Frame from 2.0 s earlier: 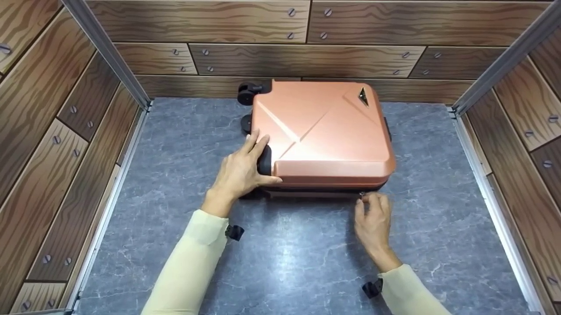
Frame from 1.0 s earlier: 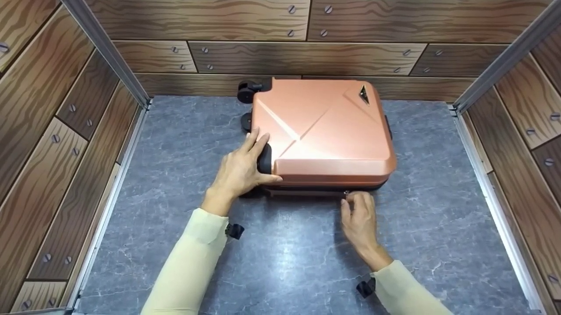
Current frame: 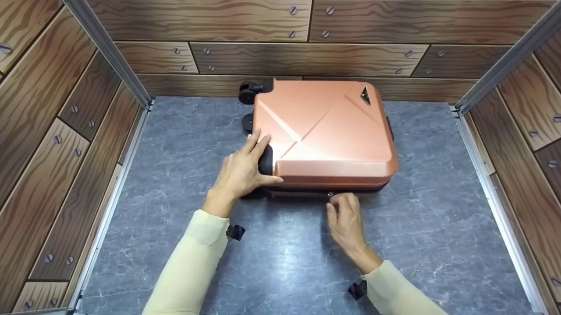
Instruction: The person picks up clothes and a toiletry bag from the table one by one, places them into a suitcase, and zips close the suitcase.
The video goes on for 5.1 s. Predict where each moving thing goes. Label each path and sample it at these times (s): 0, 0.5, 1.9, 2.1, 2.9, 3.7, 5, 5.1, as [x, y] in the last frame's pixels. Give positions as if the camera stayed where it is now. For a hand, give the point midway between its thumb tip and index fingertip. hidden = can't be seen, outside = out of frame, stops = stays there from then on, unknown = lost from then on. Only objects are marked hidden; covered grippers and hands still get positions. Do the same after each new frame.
right hand: [337, 207] [337, 207] [310, 207] [304, 207] [289, 208] [334, 191] [397, 148] [397, 147]

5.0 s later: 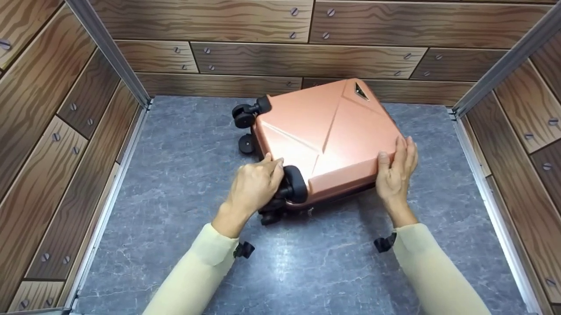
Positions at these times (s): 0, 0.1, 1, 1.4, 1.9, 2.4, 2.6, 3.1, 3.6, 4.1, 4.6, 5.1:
rose-gold hard-shell suitcase: [326, 140] [326, 140] [331, 140] [334, 139] [332, 139] [330, 139] [330, 139] [326, 137] [316, 133] stops
left hand: [289, 166] [286, 169] [281, 124] [280, 129] [278, 144] [271, 132] [272, 127] [274, 135] [273, 152] [274, 159] stops
right hand: [396, 149] [396, 149] [376, 172] [383, 165] [387, 151] [378, 163] [373, 172] [378, 163] [373, 142] [375, 141] [377, 177] [374, 182]

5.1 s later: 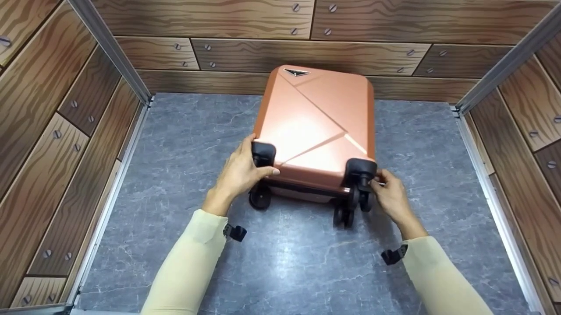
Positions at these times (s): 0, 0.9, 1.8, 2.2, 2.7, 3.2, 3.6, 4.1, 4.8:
right hand: [376, 180] [373, 191] [373, 197] [374, 194] [376, 197] [379, 193] [374, 202] [371, 195] [381, 198]

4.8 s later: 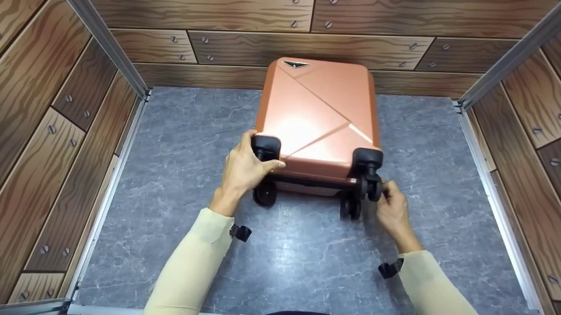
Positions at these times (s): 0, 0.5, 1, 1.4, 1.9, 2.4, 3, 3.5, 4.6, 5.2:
right hand: [381, 194] [369, 198] [368, 193] [355, 202] [351, 201] [351, 202] [334, 200] stops

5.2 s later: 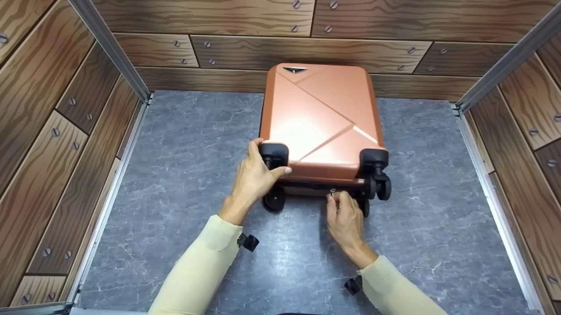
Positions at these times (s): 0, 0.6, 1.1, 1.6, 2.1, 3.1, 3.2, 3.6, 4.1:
right hand: [339, 201] [326, 200] [321, 200] [320, 201] [314, 202] [298, 201] stops

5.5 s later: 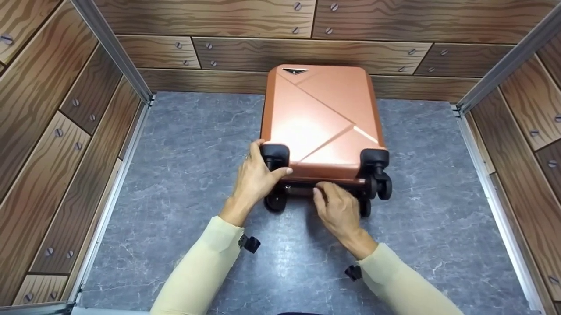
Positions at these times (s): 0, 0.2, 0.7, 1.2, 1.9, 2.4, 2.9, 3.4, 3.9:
right hand: [324, 190] [340, 182] [367, 164] [362, 166] [325, 196] [304, 196] [309, 198] [307, 199] [294, 198]

